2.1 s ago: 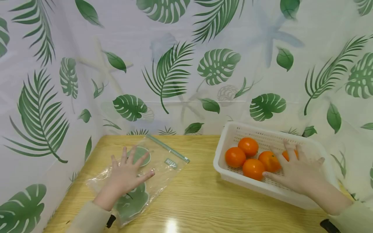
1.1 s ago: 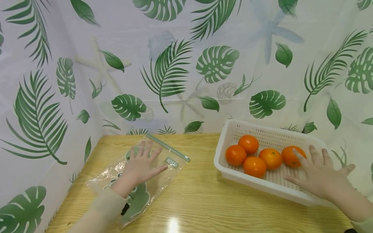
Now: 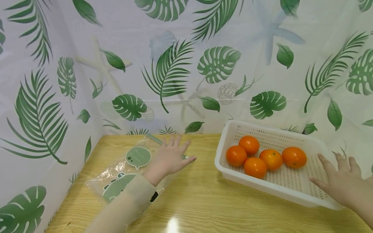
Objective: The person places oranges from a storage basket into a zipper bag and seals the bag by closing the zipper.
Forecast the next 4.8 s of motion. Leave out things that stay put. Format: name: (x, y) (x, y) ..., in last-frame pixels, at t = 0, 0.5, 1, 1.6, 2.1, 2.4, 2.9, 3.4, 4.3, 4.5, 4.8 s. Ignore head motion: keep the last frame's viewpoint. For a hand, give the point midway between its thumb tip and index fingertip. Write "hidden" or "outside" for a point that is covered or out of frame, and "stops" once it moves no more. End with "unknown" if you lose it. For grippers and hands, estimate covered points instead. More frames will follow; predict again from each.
left hand: (199, 146) (208, 148) (220, 150) (224, 150) (225, 150) (224, 150) (224, 148) (224, 146) (221, 139) stops
right hand: (307, 159) (314, 164) (321, 170) (326, 172) (326, 173) (325, 173) (325, 175) (325, 180) (323, 181) (322, 175) (318, 165)

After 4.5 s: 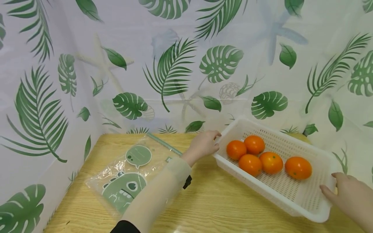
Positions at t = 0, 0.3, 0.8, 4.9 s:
left hand: (221, 138) (221, 141) (220, 145) (231, 138)
right hand: (323, 176) (319, 166) (314, 159) unknown

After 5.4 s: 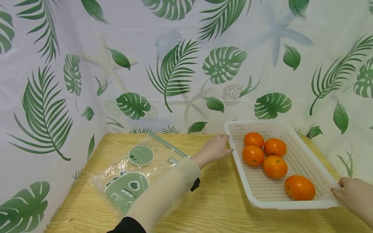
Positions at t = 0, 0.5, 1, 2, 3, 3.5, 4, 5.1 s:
left hand: (233, 140) (234, 142) (223, 144) (205, 144) (188, 144) (176, 145) (164, 148) (150, 154)

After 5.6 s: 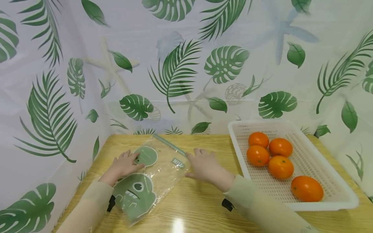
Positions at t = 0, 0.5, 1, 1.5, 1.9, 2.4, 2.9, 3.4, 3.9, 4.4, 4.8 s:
clear zipper bag with green monster print: (146, 176) (146, 176) (146, 176) (147, 178) (149, 180) (152, 181) (161, 181) (169, 178) (175, 173) (186, 171) (190, 169)
left hand: (151, 154) (151, 156) (151, 159) (152, 159) (151, 161) (149, 161) (151, 161) (155, 160) (155, 155) (162, 151) (164, 136)
right hand: (191, 160) (182, 163) (186, 161) (189, 164) (192, 163) (195, 152) (198, 140) (203, 132) (204, 126) (206, 122) (206, 121)

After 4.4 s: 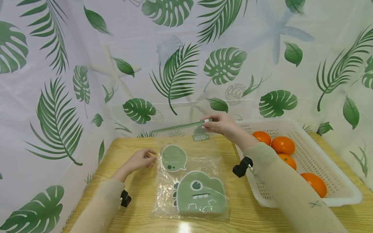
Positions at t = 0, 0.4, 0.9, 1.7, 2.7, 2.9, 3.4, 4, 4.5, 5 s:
clear zipper bag with green monster print: (189, 171) (193, 168) (193, 165) (183, 158) (176, 156) (178, 155) (178, 155) (176, 156) (173, 158) (173, 160)
left hand: (165, 152) (167, 138) (166, 130) (167, 113) (182, 106) (182, 106) (186, 112) (191, 114) (195, 121) (197, 125)
right hand: (207, 122) (207, 121) (214, 117) (219, 121) (208, 137) (206, 136) (205, 132) (201, 134) (197, 137) (196, 138)

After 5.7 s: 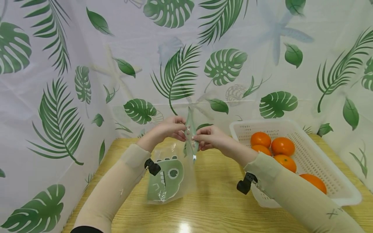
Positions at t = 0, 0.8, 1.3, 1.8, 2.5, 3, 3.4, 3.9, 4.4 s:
clear zipper bag with green monster print: (177, 161) (179, 158) (179, 156) (177, 154) (176, 152) (173, 155) (171, 158) stops
left hand: (194, 127) (191, 128) (185, 126) (180, 124) (174, 121) (177, 123) (179, 124) stops
right hand: (199, 137) (204, 134) (210, 135) (216, 137) (218, 141) (213, 142) (211, 143) (212, 142) (218, 137)

